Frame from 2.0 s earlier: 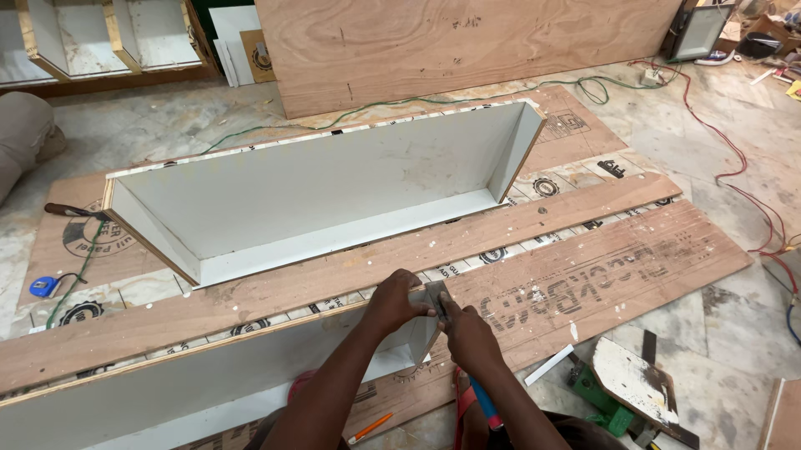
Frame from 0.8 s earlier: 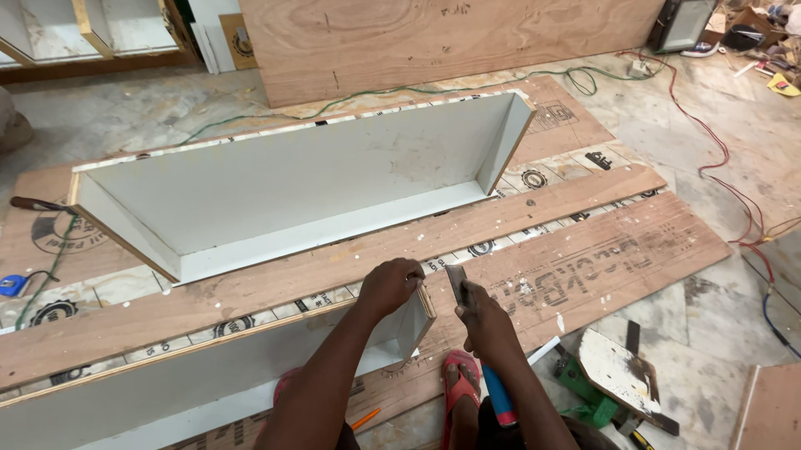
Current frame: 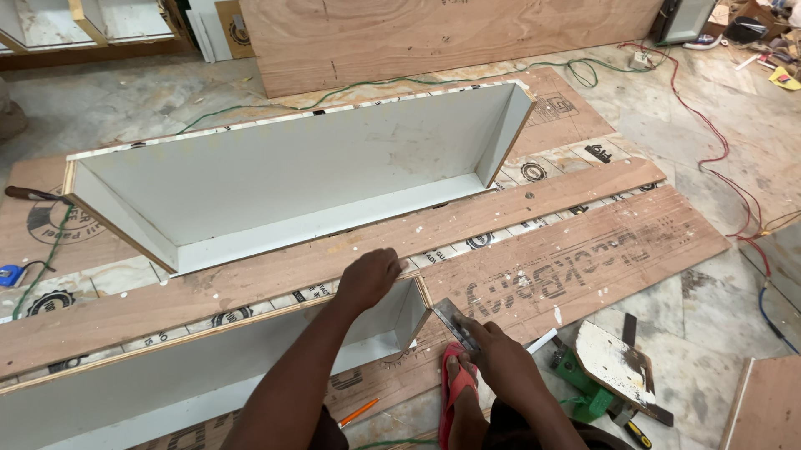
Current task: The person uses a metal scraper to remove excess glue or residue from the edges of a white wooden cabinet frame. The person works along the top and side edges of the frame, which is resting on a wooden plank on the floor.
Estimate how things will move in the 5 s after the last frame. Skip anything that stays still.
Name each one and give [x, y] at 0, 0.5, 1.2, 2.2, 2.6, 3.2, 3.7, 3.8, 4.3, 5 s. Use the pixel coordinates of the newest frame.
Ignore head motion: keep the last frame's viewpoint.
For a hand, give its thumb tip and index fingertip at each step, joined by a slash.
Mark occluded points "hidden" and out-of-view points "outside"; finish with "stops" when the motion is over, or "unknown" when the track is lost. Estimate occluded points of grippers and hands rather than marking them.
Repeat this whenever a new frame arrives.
metal chisel scraper with blue and red handle: [487, 360] [468, 342] [464, 308] [486, 284] [466, 289] [433, 293] [408, 298] [400, 298] [390, 304] [403, 295]
left hand: [405, 263]/[390, 271] [417, 327]/[392, 281] [394, 304]/[383, 282] [354, 315]/[340, 289] [341, 325]/[330, 309] [297, 283]/[299, 316] [281, 273]/[295, 313] [275, 272]/[292, 311] [270, 275]/[280, 318] [243, 290]/[249, 333]
right hand: [463, 355]/[461, 316] [444, 338]/[440, 304] [437, 313]/[447, 278] [439, 292]/[442, 270] [417, 300]/[420, 278] [388, 311]/[388, 287] [361, 317]/[359, 290] [353, 319]/[354, 294] [342, 324]/[344, 299] [355, 316]/[356, 293]

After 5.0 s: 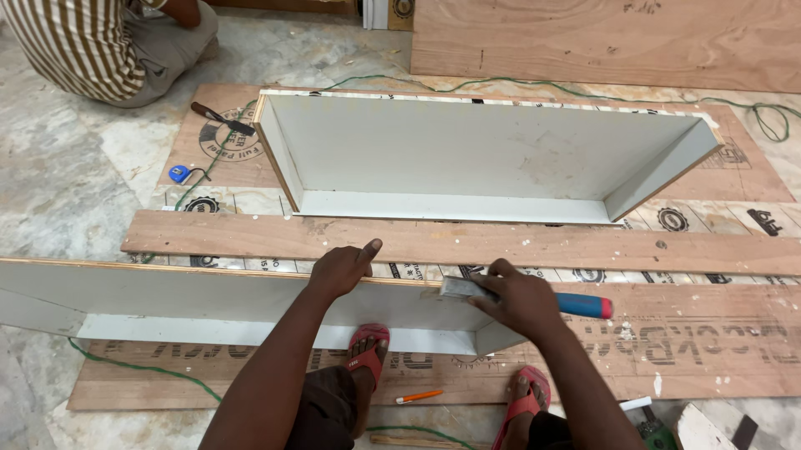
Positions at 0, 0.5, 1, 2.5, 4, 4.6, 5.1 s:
metal chisel scraper with blue and red handle: [526, 297] [514, 301] [507, 303] [475, 299] [506, 324] stops
left hand: [377, 242]/[364, 282] [381, 243]/[364, 281] [381, 243]/[365, 281] [384, 238]/[376, 270] [439, 309]/[411, 280] stops
right hand: [471, 301]/[476, 279] [460, 305]/[466, 281] [452, 306]/[459, 281] [425, 305]/[429, 281] [454, 310]/[458, 295] [452, 308]/[455, 293] [449, 306]/[452, 290]

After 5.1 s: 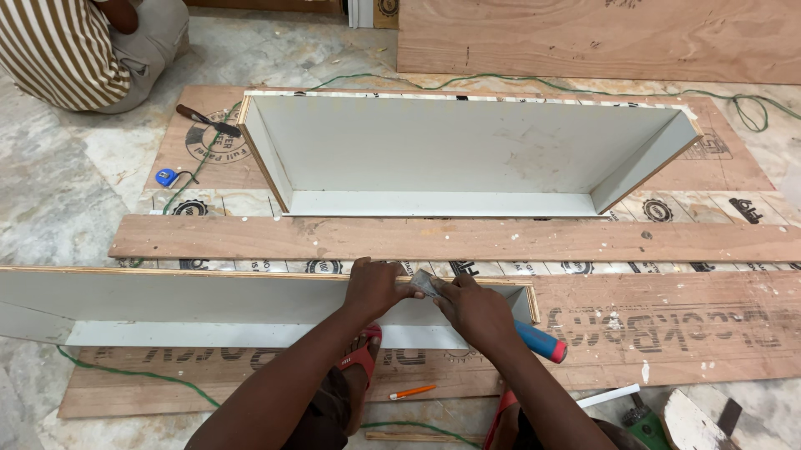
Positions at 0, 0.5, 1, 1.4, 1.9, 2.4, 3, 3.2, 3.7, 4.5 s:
left hand: [425, 300]/[399, 278] [426, 306]/[401, 270] [424, 305]/[401, 275] [424, 302]/[401, 274] [424, 301]/[400, 274] [421, 302]/[400, 272] [419, 295]/[399, 272] [419, 291]/[401, 272] [415, 297]/[399, 274] [390, 244]/[389, 261]

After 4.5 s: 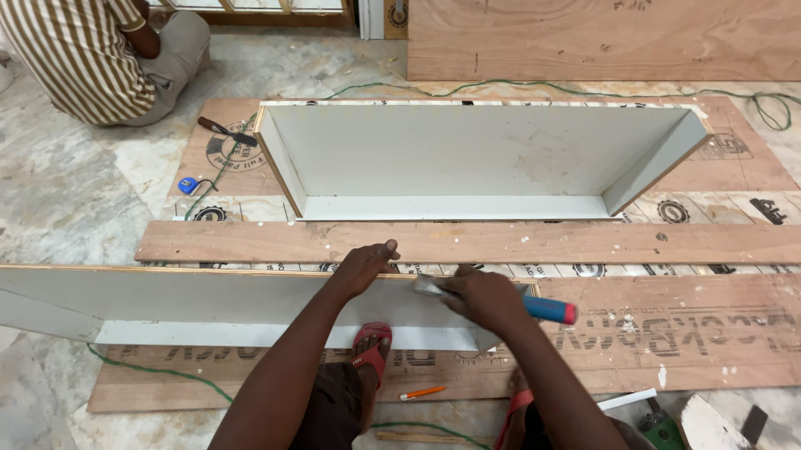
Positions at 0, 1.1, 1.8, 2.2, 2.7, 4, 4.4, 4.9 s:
metal chisel scraper with blue and red handle: [494, 299] [478, 297] [471, 285] [430, 293] [533, 293] [502, 294] [492, 295] [508, 292]
left hand: [391, 243]/[393, 261] [386, 240]/[390, 266] [347, 229]/[363, 234] [350, 226]/[364, 233] [350, 230]/[361, 238] [381, 244]/[379, 272] stops
right hand: [445, 301]/[441, 284] [430, 304]/[425, 285] [422, 293]/[416, 277] [383, 297]/[378, 278] [478, 293]/[473, 275] [451, 297]/[447, 278] [441, 302]/[436, 282] [458, 297]/[451, 278]

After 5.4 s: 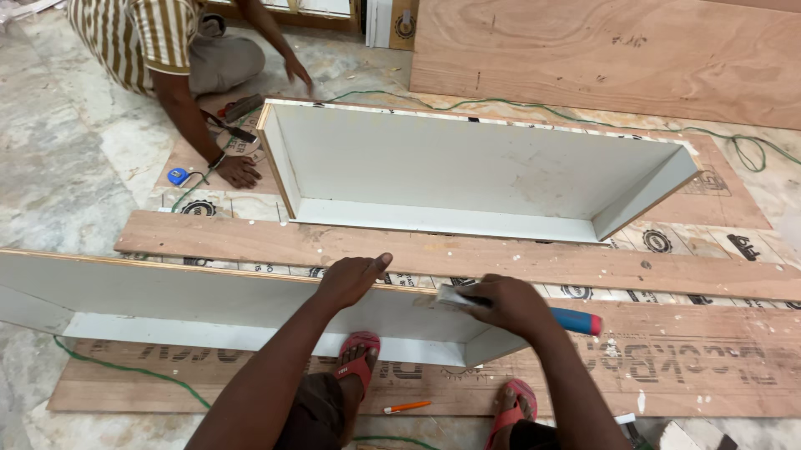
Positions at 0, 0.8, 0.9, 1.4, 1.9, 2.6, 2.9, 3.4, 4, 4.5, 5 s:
metal chisel scraper with blue and red handle: [518, 310] [498, 307] [522, 307] [522, 309] [515, 311] [479, 303] [503, 296] [527, 306] [559, 331] [533, 338] [586, 340]
left hand: [386, 256]/[378, 283] [388, 257]/[380, 283] [387, 256]/[379, 283] [392, 258]/[381, 284] [386, 254]/[381, 279] [367, 237]/[372, 250] [367, 246]/[373, 263] [408, 278]/[391, 288] [433, 295]/[427, 292] [436, 299]/[426, 287] [445, 298]/[437, 287]
right hand: [468, 311]/[461, 291] [449, 311]/[443, 291] [467, 308]/[460, 289] [466, 309]/[458, 289] [462, 308]/[456, 288] [428, 306]/[425, 287] [454, 300]/[448, 279] [476, 304]/[472, 283] [513, 303]/[525, 278] [518, 292]/[523, 289] [581, 290]/[590, 279]

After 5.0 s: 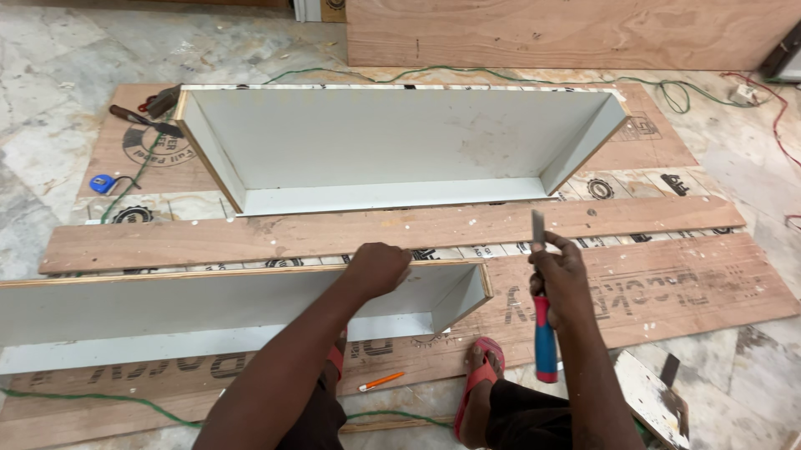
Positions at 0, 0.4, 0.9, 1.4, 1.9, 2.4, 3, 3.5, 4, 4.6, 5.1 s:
metal chisel scraper with blue and red handle: [542, 296] [515, 308] [519, 297] [389, 333] [360, 307] [383, 303] [415, 299] [404, 309] [395, 316] [402, 316] [407, 311]
left hand: [407, 272]/[398, 262] [444, 271]/[432, 255] [368, 277]/[366, 263] [375, 277]/[366, 262] [387, 267]/[379, 268] stops
right hand: [535, 249]/[542, 238] [516, 255]/[512, 264] [489, 265]/[501, 253] [408, 298]/[406, 307] [394, 277]/[379, 284] [423, 274]/[407, 281] [456, 272]/[436, 277] [443, 277]/[423, 284] [435, 283]/[416, 293] [439, 284]/[420, 294] [446, 282]/[425, 291]

